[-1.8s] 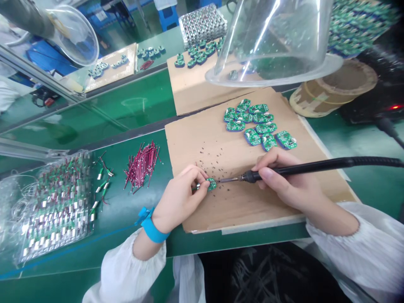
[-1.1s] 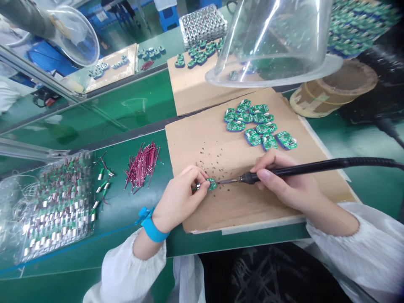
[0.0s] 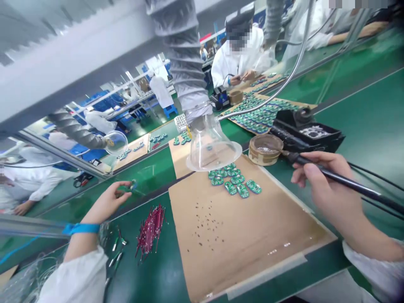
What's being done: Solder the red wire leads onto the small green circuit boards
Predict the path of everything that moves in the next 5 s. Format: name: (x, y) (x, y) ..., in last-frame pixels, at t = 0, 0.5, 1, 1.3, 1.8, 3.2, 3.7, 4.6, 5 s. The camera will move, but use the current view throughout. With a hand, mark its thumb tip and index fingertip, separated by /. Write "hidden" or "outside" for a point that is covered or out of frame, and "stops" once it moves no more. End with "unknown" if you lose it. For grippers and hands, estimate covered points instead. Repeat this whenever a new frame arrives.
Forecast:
black soldering iron: (328, 173) (308, 176) (286, 194) (247, 218) (221, 213) (230, 215) (245, 205) (246, 211) (247, 212)
small green circuit board: (133, 185) (124, 175) stops
small green circuit board: (217, 181) (217, 181) (217, 181) (217, 181) (216, 213) (212, 217) stops
red wire lead: hidden hidden hidden hidden hidden (201, 221) (207, 220) (211, 222) (211, 222)
left hand: (136, 195)/(132, 188) (202, 184)/(203, 175) (197, 220)/(202, 216) (155, 223)/(147, 216) (152, 208)/(155, 208) (198, 222)/(200, 223) (208, 223)/(210, 227) (208, 225)/(207, 231) (208, 224)/(207, 231)
right hand: (302, 164)/(302, 157) (285, 169)/(282, 156) (268, 190)/(263, 178) (234, 220)/(225, 213) (213, 220)/(202, 211) (218, 217)/(211, 211) (231, 209)/(230, 199) (233, 215)/(233, 213) (233, 215)/(233, 213)

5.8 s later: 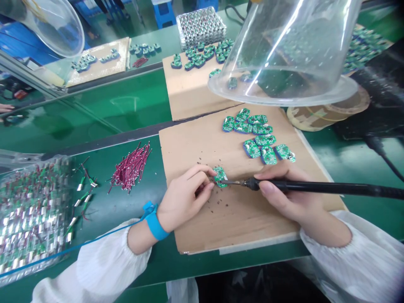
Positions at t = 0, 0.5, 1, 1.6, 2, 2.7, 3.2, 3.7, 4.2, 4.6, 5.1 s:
black soldering iron: (289, 185) (290, 186) (296, 174) (235, 187) (235, 181) (234, 187) (252, 186) (243, 188) (248, 189) stops
small green circuit board: (220, 177) (219, 176) (220, 178) (215, 185) (215, 181) (212, 185) (219, 189) stops
red wire lead: (215, 183) (214, 182) (212, 183) (205, 172) (206, 169) (205, 171) (205, 169) (205, 167) stops
small silver and green wired component: hidden hidden hidden hidden hidden (97, 168) (202, 179) (199, 188) stops
left hand: (210, 185)/(207, 192) (210, 185)/(207, 192) (211, 184)/(209, 191) (79, 192)/(74, 185) (99, 172)/(93, 171) (92, 153)/(103, 154) (218, 180)/(216, 177) (215, 186)/(214, 186) (215, 186)/(214, 187) (214, 187)/(214, 187) (214, 184)/(211, 185)
right hand: (259, 183)/(259, 182) (259, 183)/(259, 182) (270, 169)/(265, 161) (228, 185)/(213, 180) (225, 184)/(213, 177) (224, 190)/(211, 183) (230, 181)/(224, 176) (221, 186)/(222, 187) stops

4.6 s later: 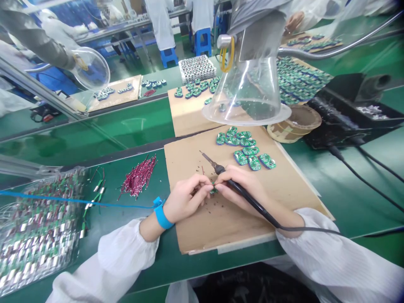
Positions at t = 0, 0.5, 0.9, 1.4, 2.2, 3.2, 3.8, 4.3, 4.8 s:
black soldering iron: (237, 188) (239, 188) (238, 186) (238, 188) (240, 189) (241, 189) (241, 190) (246, 187) (247, 188)
right hand: (217, 187)/(218, 187) (217, 187)/(217, 187) (216, 185)/(217, 183) (216, 186)/(218, 186) (219, 186)/(219, 187) (218, 187)/(219, 188) (219, 187)/(219, 187) (225, 180)/(224, 182) (226, 183)/(224, 183)

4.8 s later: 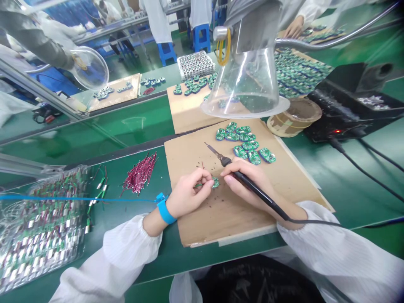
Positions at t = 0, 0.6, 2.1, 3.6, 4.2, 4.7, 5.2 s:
black soldering iron: (246, 181) (247, 180) (245, 184) (273, 164) (273, 169) (272, 169) (274, 172)
right hand: (226, 176)/(224, 177) (227, 174)/(224, 176) (222, 180)/(220, 181) (255, 161)/(255, 164) (254, 168)/(255, 174) (252, 169)/(253, 175) (254, 172)/(253, 175)

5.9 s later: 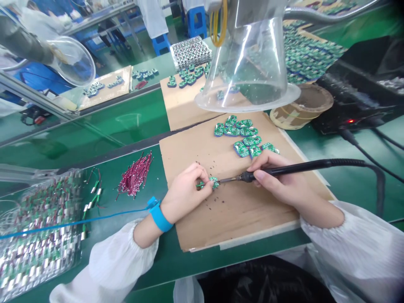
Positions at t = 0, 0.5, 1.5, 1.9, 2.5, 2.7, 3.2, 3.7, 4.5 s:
black soldering iron: (280, 171) (282, 168) (279, 169) (279, 170) (285, 165) (287, 161) (290, 159) (288, 161) (279, 165)
left hand: (210, 182)/(206, 187) (211, 181)/(205, 186) (210, 180)/(206, 187) (210, 180)/(205, 186) (210, 182)/(206, 184) (210, 182)/(206, 179) (207, 184)/(205, 187) stops
right hand: (253, 171)/(254, 173) (256, 166)/(258, 172) (253, 166)/(255, 172) (252, 168)/(254, 172) (261, 159)/(260, 163) (263, 155)/(262, 161) (264, 151)/(264, 157) (261, 154)/(262, 160) (251, 161)/(253, 165)

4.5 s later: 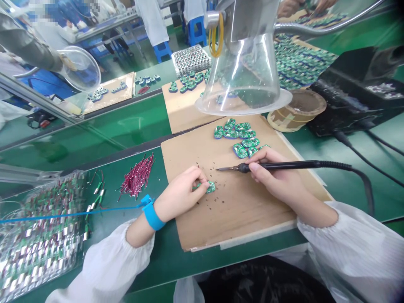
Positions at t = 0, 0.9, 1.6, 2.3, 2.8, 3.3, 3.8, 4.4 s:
right hand: (249, 163)/(251, 167) (248, 165)/(250, 168) (247, 165)/(249, 169) (252, 159)/(254, 162) (257, 158)/(257, 160) (257, 158)/(258, 156) (257, 157)/(256, 159) (251, 164)/(250, 166)

